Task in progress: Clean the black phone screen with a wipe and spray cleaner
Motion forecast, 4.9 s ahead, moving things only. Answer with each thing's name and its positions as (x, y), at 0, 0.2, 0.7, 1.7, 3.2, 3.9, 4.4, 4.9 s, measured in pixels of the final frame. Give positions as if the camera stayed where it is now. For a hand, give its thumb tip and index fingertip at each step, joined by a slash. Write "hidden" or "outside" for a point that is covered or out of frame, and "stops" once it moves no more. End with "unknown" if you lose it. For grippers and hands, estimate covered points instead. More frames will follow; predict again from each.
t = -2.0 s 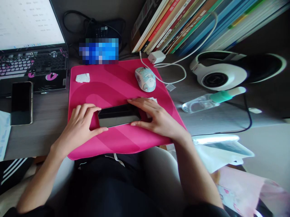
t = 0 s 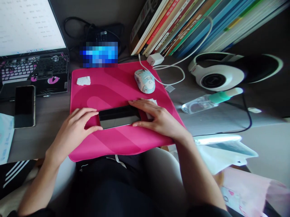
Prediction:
small white folded wipe: (152, 103) (152, 103) (152, 103) (152, 103) (152, 103) (152, 103) (152, 103) (151, 109)
left hand: (100, 126)/(98, 115) (102, 128)/(99, 114) (103, 129)/(100, 113) (102, 128)/(101, 112) (104, 128)/(101, 110) (105, 128)/(102, 111) stops
right hand: (133, 125)/(128, 103) (133, 125)/(128, 103) (134, 124)/(129, 102) (133, 125)/(128, 103) (135, 124)/(131, 100) (135, 122)/(131, 102) (140, 123)/(137, 99) (155, 117)/(144, 105)

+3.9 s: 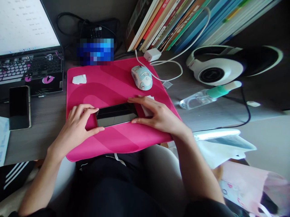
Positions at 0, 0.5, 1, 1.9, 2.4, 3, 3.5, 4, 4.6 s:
small white folded wipe: (148, 107) (148, 107) (148, 106) (128, 110) (131, 105) (131, 104) (133, 102) (136, 112) (129, 101)
right hand: (132, 120)/(128, 100) (137, 121)/(133, 96) (152, 114)/(141, 103) (123, 139)/(117, 115) (118, 129)/(120, 108) (119, 127)/(120, 107) (117, 127)/(120, 105) (122, 137)/(122, 116) (116, 123)/(114, 103)

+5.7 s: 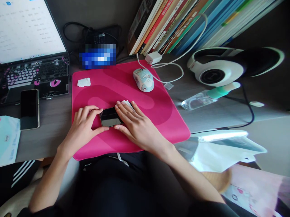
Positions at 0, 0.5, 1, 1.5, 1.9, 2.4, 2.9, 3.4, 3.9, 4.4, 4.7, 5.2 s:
small white folded wipe: (126, 105) (127, 109) (121, 109) (120, 109) (116, 113) (113, 107) (109, 110) (106, 112) (106, 118) (115, 118) (122, 113) (134, 101)
left hand: (108, 128)/(103, 111) (107, 127)/(102, 111) (107, 128)/(102, 111) (107, 128)/(102, 111) (105, 126)/(102, 111) (106, 128)/(102, 112) (103, 125)/(99, 110) (103, 126)/(98, 109) (101, 126)/(101, 110) (104, 127)/(102, 111) (107, 128)/(101, 111) (107, 127)/(101, 111)
right hand: (114, 127)/(114, 107) (114, 134)/(115, 112) (109, 134)/(109, 113) (107, 136)/(110, 113) (106, 141)/(106, 118) (101, 131)/(104, 109) (96, 136)/(99, 113) (96, 139)/(95, 117) (101, 151)/(98, 125) (112, 147)/(106, 124) (118, 139)/(113, 120) (125, 122)/(123, 104)

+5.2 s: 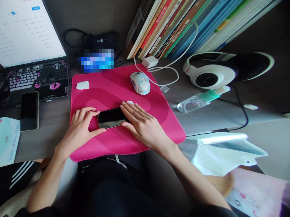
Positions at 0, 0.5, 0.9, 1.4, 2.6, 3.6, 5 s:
small white folded wipe: (130, 104) (131, 105) (134, 111) (134, 113) (129, 103) (129, 104) (131, 112)
right hand: (122, 124)/(120, 106) (120, 127)/(121, 107) (123, 134)/(122, 113) (125, 137)/(123, 116) (119, 125)/(119, 107) (119, 124)/(120, 106) (117, 136)/(118, 112)

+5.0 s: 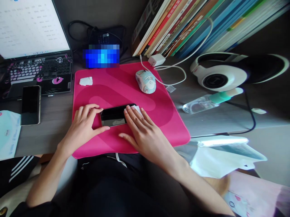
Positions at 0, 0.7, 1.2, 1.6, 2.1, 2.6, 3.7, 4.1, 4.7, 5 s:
small white folded wipe: (135, 110) (126, 106) (118, 108) (115, 114) (105, 107) (105, 113) (132, 102) (134, 102) (139, 106) (142, 112)
left hand: (107, 127)/(102, 111) (108, 127)/(103, 111) (107, 127)/(103, 111) (105, 127)/(100, 112) (99, 123)/(97, 107) (99, 124)/(98, 103) (105, 125)/(102, 109) stops
right hand: (120, 134)/(122, 110) (111, 131)/(114, 107) (104, 132)/(108, 112) (101, 140)/(105, 118) (92, 132)/(96, 111) (99, 143)/(96, 122) (124, 121)/(121, 106) (123, 118)/(123, 102) (127, 120)/(127, 106) (130, 128)/(130, 112)

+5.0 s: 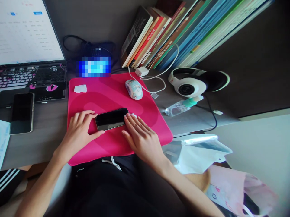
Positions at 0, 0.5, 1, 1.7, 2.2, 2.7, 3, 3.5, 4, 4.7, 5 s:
small white folded wipe: (133, 116) (131, 119) (124, 108) (119, 117) (106, 113) (99, 113) (99, 119) (112, 119) (121, 110) (123, 105) (126, 107)
right hand: (124, 132)/(123, 117) (119, 136)/(120, 118) (113, 124)/(114, 109) (103, 144)/(109, 121) (95, 137)/(98, 118) (91, 136)/(89, 119) (98, 143)/(94, 127) (113, 137)/(104, 127) (123, 125)/(113, 115) (121, 121)/(115, 108) (120, 128)/(117, 109)

